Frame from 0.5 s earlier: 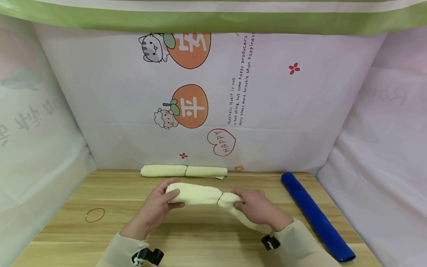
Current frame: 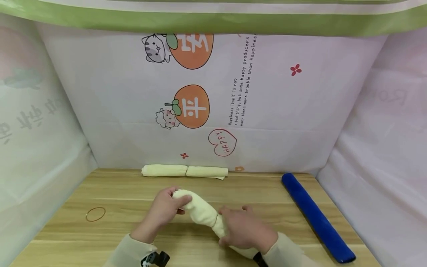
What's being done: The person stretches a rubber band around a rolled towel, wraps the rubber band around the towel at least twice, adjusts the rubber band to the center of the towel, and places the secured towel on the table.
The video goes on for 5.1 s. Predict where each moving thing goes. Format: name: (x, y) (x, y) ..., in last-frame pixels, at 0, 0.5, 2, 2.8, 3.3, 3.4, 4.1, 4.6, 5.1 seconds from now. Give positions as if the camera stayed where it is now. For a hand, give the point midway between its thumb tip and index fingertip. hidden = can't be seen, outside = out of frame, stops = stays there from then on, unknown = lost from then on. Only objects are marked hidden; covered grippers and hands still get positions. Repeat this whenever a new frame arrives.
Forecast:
rolled pale yellow towel: (215, 219) (220, 214) (208, 201) (206, 203) (205, 201) (206, 200) (214, 200) (216, 203) (217, 195)
thin red rubber band: (216, 220) (221, 214) hidden hidden hidden hidden (227, 203) (221, 205) (222, 198)
left hand: (194, 196) (195, 198) (187, 189) (193, 194) (193, 192) (193, 193) (175, 188) (179, 185) (181, 173)
right hand: (224, 227) (229, 208) (219, 201) (219, 197) (220, 198) (218, 198) (235, 197) (233, 198) (220, 204)

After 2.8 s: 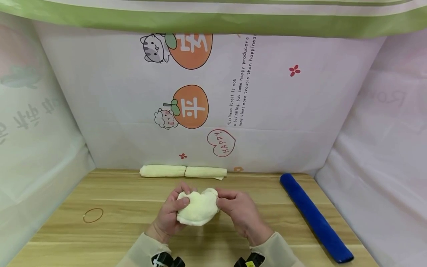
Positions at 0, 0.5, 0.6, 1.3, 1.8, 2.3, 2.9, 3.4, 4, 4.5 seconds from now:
rolled pale yellow towel: (206, 204) (204, 202) (205, 201) (213, 201) (215, 204) (216, 195) (204, 200) (204, 203) (205, 208) (202, 209)
thin red rubber band: hidden hidden hidden (226, 203) (220, 205) (221, 198) (202, 196) (203, 201) (206, 206) (202, 208)
left hand: (192, 195) (192, 193) (192, 193) (173, 189) (178, 185) (180, 173) (180, 178) (194, 181) stops
right hand: (218, 197) (220, 198) (217, 199) (234, 198) (232, 199) (219, 205) (223, 221) (224, 208) (213, 204) (214, 210)

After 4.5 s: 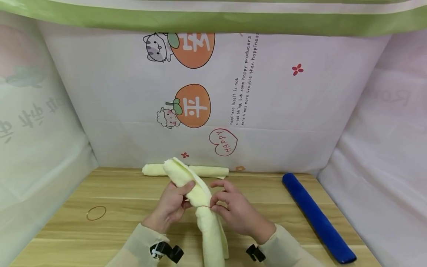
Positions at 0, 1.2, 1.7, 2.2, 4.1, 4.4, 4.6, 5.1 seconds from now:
rolled pale yellow towel: (204, 208) (193, 190) (186, 183) (181, 179) stops
thin red rubber band: (204, 207) (191, 189) (186, 183) (180, 179) (184, 179) stops
rolled blue towel: (316, 216) (316, 216) (316, 216) (316, 216) hidden (306, 210) (302, 207) (297, 213)
left hand: (197, 180) (157, 175) (151, 180) (152, 180) (181, 191) (183, 194) (185, 196) (192, 198)
right hand: (216, 209) (239, 194) (231, 178) unknown

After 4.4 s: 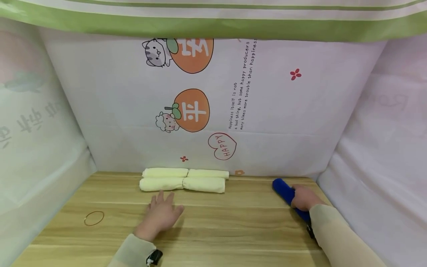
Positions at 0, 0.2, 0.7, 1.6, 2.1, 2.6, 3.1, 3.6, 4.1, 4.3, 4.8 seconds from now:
rolled blue towel: (305, 215) (301, 211) (296, 218) (281, 225) stops
thin red rubber band: (94, 218) (94, 218) (94, 218) (94, 218) (94, 218) (118, 212) (140, 206) (149, 206) (167, 199) (171, 195) (180, 199)
left hand: (182, 198) (184, 200) (190, 202) unknown
right hand: (296, 197) (292, 198) (270, 212) (253, 219) stops

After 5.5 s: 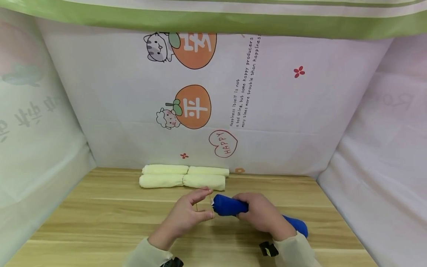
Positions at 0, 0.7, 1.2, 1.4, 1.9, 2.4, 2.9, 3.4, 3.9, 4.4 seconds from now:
rolled blue towel: (259, 216) (237, 214) (235, 215) (235, 211) (250, 212) (245, 217) (243, 216) (238, 217) (237, 215) (235, 214)
thin red rubber band: (204, 202) (217, 211) (216, 213) (218, 212) (223, 208) (213, 208) (217, 209) (220, 210) (223, 212) (221, 205)
left hand: (218, 202) (224, 208) (223, 208) (223, 203) (220, 209) (200, 185) (216, 196) (231, 207) (228, 211) (223, 202)
right hand: (237, 209) (223, 212) (220, 208) (224, 206) (246, 191) (244, 204) (239, 205) (229, 210) (228, 215) (228, 211)

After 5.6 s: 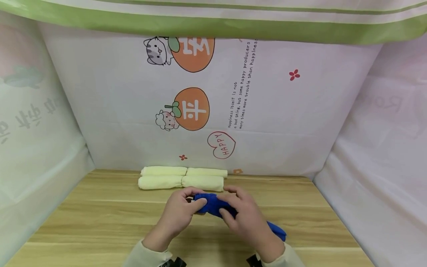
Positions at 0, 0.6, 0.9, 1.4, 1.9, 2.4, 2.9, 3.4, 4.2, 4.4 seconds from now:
rolled blue towel: (233, 211) (231, 217) (232, 214) (226, 211) (227, 212) (227, 208) (223, 209) (225, 213) (221, 212) (220, 207)
left hand: (212, 197) (215, 198) (218, 200) (218, 201) (219, 211) (215, 217) (211, 198) (217, 199) stops
right hand: (221, 205) (219, 206) (217, 207) (221, 207) (225, 204) (233, 208) (229, 205) (219, 207) (217, 209) (216, 208)

